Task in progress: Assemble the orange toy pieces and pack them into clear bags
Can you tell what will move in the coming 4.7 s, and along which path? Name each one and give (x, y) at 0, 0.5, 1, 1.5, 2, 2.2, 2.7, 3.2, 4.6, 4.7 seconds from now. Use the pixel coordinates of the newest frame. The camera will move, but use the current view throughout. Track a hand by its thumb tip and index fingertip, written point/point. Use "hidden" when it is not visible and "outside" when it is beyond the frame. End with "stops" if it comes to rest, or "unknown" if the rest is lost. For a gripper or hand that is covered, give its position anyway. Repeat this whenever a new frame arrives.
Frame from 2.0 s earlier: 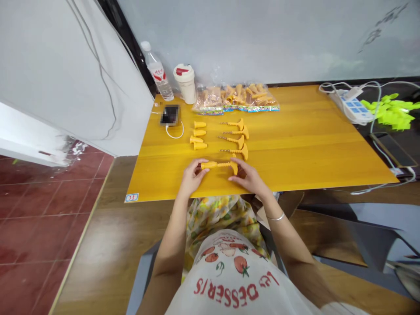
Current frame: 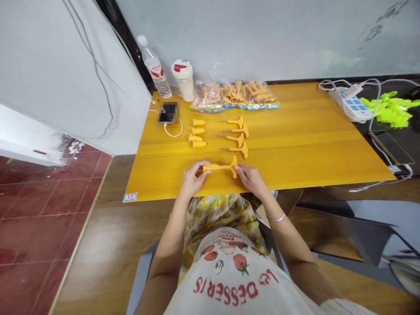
orange corkscrew sleeve: (199, 144) (199, 144) (199, 144) (199, 144) (199, 148) (205, 150) (205, 149) (209, 151) stops
orange T-handle corkscrew: (240, 150) (240, 150) (240, 150) (239, 149) (236, 150) (235, 150) (233, 149) (226, 151) (229, 153) (228, 153)
left hand: (210, 171)/(208, 166) (210, 173)/(209, 167) (210, 174)/(209, 168) (200, 162)/(199, 151) (196, 153)/(199, 147) (202, 153)/(203, 149) (203, 154)/(201, 147) (208, 156)/(207, 149) stops
right hand: (234, 168)/(236, 179) (238, 172)/(228, 169) (237, 173)/(227, 170) (246, 159)/(241, 151) (242, 155)/(237, 148) (241, 154)/(236, 148) (240, 150)/(235, 147) (231, 152)/(226, 151) (230, 149)/(227, 166) (233, 146)/(228, 157)

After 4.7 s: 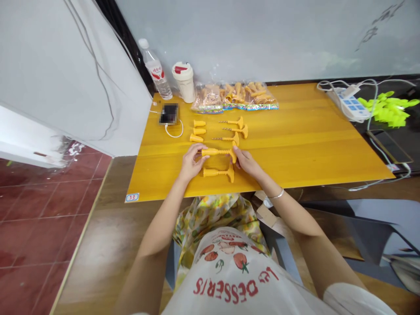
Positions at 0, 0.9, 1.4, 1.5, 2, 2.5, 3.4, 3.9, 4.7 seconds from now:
orange corkscrew sleeve: (196, 138) (196, 138) (196, 138) (196, 138) (197, 138) (199, 133) (212, 134) (209, 133) (212, 135)
orange T-handle corkscrew: (232, 139) (232, 139) (232, 139) (232, 139) (232, 139) (238, 125) (230, 129) (228, 129) (230, 134)
left hand: (209, 156)/(206, 150) (210, 157)/(208, 152) (209, 160)/(208, 155) (210, 161)/(209, 156) (198, 140)/(196, 133) (203, 138)/(199, 131) (214, 138)/(211, 131) (213, 137)/(210, 131) (216, 139)/(213, 134)
right hand: (234, 147)/(228, 158) (229, 150)/(229, 147) (226, 176)/(226, 169) (226, 178)/(226, 172) (242, 143)/(232, 139) (237, 132)/(234, 128) (235, 126)/(231, 121) (232, 131)/(227, 134) (229, 128)/(232, 143)

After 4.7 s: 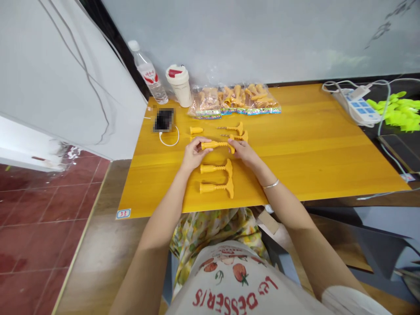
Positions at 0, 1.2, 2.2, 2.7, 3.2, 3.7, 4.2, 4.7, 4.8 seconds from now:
orange corkscrew sleeve: (209, 145) (208, 157) stops
orange T-handle corkscrew: (228, 144) (223, 154) stops
orange corkscrew sleeve: hidden (198, 139) (206, 139) (207, 140) (205, 138) (213, 142) (207, 141) stops
orange T-handle corkscrew: (242, 137) (240, 138) (235, 136) (235, 134) (236, 133) (229, 139) (227, 141) (231, 139) (228, 137)
left hand: (213, 149)/(209, 143) (198, 146)/(198, 139) (205, 144)/(205, 137) (206, 145)/(206, 138) (206, 144)/(205, 137) (211, 147)/(212, 140) (206, 144)/(206, 138) stops
right hand: (227, 138)/(230, 152) (241, 141)/(242, 136) (237, 138)/(235, 134) (238, 137)/(236, 133) (240, 136)/(238, 132) (233, 140)/(230, 136) (229, 148)/(225, 134) (240, 130)/(230, 132) (236, 135)/(231, 128)

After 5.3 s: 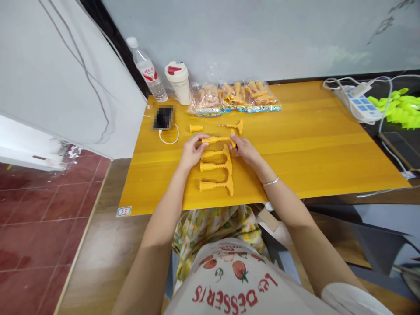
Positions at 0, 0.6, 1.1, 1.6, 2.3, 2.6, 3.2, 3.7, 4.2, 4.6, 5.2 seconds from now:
orange T-handle corkscrew: (230, 139) (221, 139) stops
orange corkscrew sleeve: (196, 128) (196, 128) (197, 128) (202, 127) (205, 129) (206, 128) (202, 127) (207, 129) stops
orange T-handle corkscrew: (237, 126) (237, 126) (235, 126) (234, 123) (227, 127) (227, 128) (225, 126) (227, 129) (227, 130) (224, 127) (224, 127)
left hand: (208, 142)/(208, 138) (203, 144)/(205, 139) (198, 133)/(195, 124) (201, 132)/(200, 125) (206, 132)/(205, 127) (206, 132)/(206, 127) (203, 131)/(202, 125) (206, 133)/(206, 128) (208, 134)/(208, 129) (205, 132)/(203, 127) (207, 132)/(206, 127)
right hand: (231, 130)/(230, 148) (222, 152)/(222, 153) (233, 130)/(236, 123) (233, 125)/(233, 123) (227, 131)/(224, 124) (226, 129)/(228, 133) (223, 135)/(222, 122) (233, 119)/(225, 132) (226, 123)/(225, 130) (223, 134)/(223, 124) (230, 122)/(227, 120)

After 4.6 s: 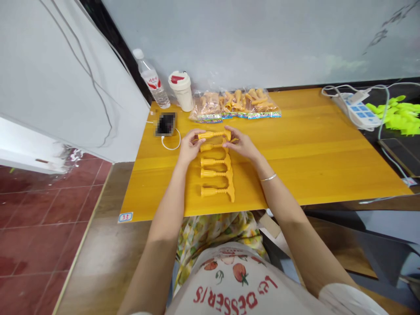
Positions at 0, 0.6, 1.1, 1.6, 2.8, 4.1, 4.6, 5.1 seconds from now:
right hand: (224, 141)/(224, 130) (231, 129)/(228, 127) (226, 131)/(227, 144) (224, 136)/(223, 128) (220, 142)/(217, 131) (231, 141)/(232, 132) (231, 141)/(230, 133) (226, 132)/(226, 127)

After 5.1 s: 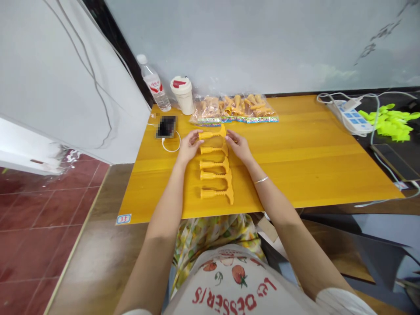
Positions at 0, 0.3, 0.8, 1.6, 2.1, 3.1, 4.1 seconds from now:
clear plastic bag: (206, 110) (206, 110) (206, 110) (206, 110) (202, 116) (166, 208) (162, 190)
left hand: (203, 141)/(202, 132) (206, 141)/(204, 133) (206, 140)/(205, 133) (204, 141)/(203, 131) (202, 133)/(188, 119) (152, 246)/(132, 227) (184, 208)/(186, 195)
right hand: (226, 136)/(225, 130) (225, 137)/(226, 132) (230, 136)/(225, 133) (221, 128)/(222, 123) (205, 133)/(207, 136) (193, 223)/(178, 220) (223, 206)/(215, 198)

